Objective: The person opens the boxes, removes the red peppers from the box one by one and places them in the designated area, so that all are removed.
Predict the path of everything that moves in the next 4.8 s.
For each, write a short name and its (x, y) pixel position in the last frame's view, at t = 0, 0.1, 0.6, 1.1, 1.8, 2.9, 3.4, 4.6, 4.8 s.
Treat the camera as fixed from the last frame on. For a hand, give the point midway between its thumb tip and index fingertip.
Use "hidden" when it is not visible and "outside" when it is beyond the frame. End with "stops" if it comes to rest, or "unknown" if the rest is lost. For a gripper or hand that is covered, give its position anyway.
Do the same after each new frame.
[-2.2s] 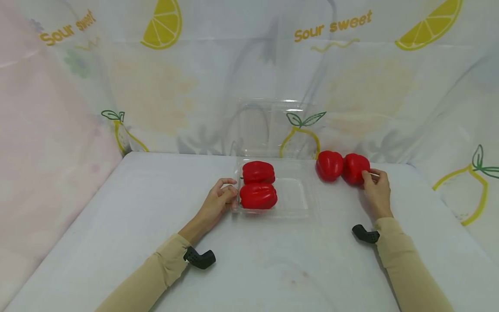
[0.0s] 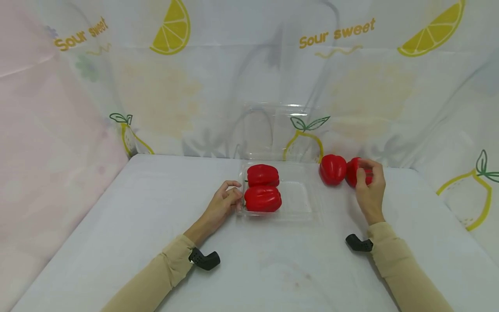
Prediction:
right hand: (358, 165) (353, 165) (331, 169) (310, 177) (285, 191) (267, 199) (267, 199) (271, 191) (272, 191)

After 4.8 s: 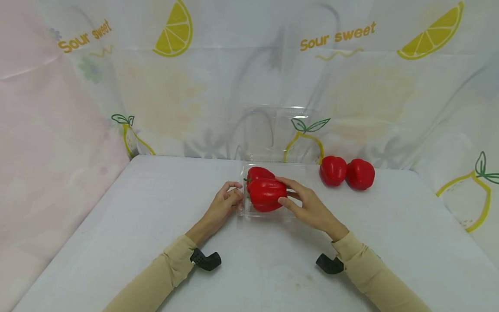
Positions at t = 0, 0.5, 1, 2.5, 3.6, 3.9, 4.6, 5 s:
large red bell pepper: (268, 195) (274, 190) (286, 181) (321, 173) (343, 182) (346, 188) (346, 196) (345, 199)
right hand: (273, 192) (281, 188) (291, 181) (328, 177) (351, 189) (352, 191) (351, 199) (350, 201)

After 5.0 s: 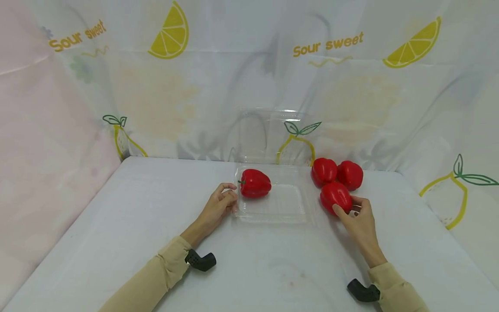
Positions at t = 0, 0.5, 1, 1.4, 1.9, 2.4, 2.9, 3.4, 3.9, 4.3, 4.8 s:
right hand: (340, 201) (334, 201) (333, 201) (332, 202) (333, 201) (340, 193) (318, 191) (295, 190) (283, 199) (273, 195) (268, 191)

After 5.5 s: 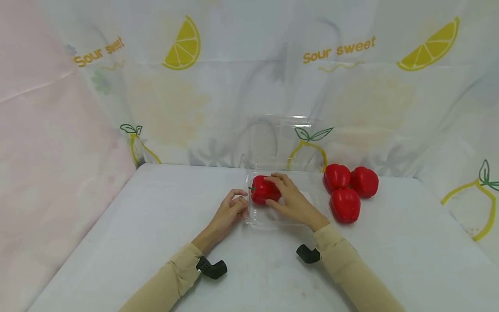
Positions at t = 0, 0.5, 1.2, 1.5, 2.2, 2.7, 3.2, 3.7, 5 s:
red bell pepper with green stem: (266, 190) (266, 191) (270, 195) (275, 195) (291, 196) (302, 197) (312, 193) (320, 190) (338, 186)
right hand: (261, 191) (255, 194) (260, 195) (263, 195) (281, 198) (294, 196) (307, 189) (317, 183) (339, 177)

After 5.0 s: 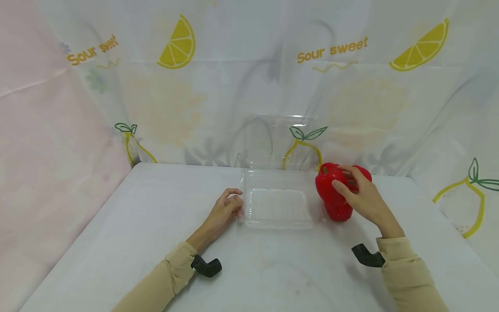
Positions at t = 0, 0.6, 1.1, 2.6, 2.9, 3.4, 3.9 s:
red bell pepper with green stem: (332, 185) (344, 186) (351, 189) (369, 193) (370, 198) (369, 203) (369, 204)
right hand: (333, 176) (345, 175) (353, 177) (373, 182) (372, 186) (370, 191) (371, 193)

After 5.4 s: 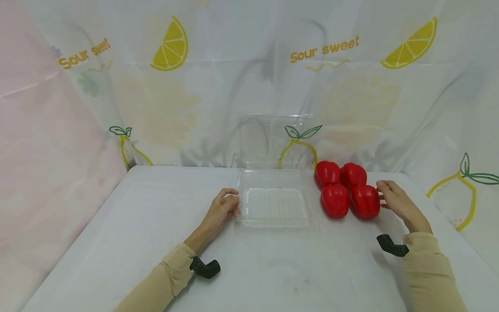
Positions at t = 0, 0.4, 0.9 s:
clear plastic clamshell box: (274, 187) (275, 194) (280, 221)

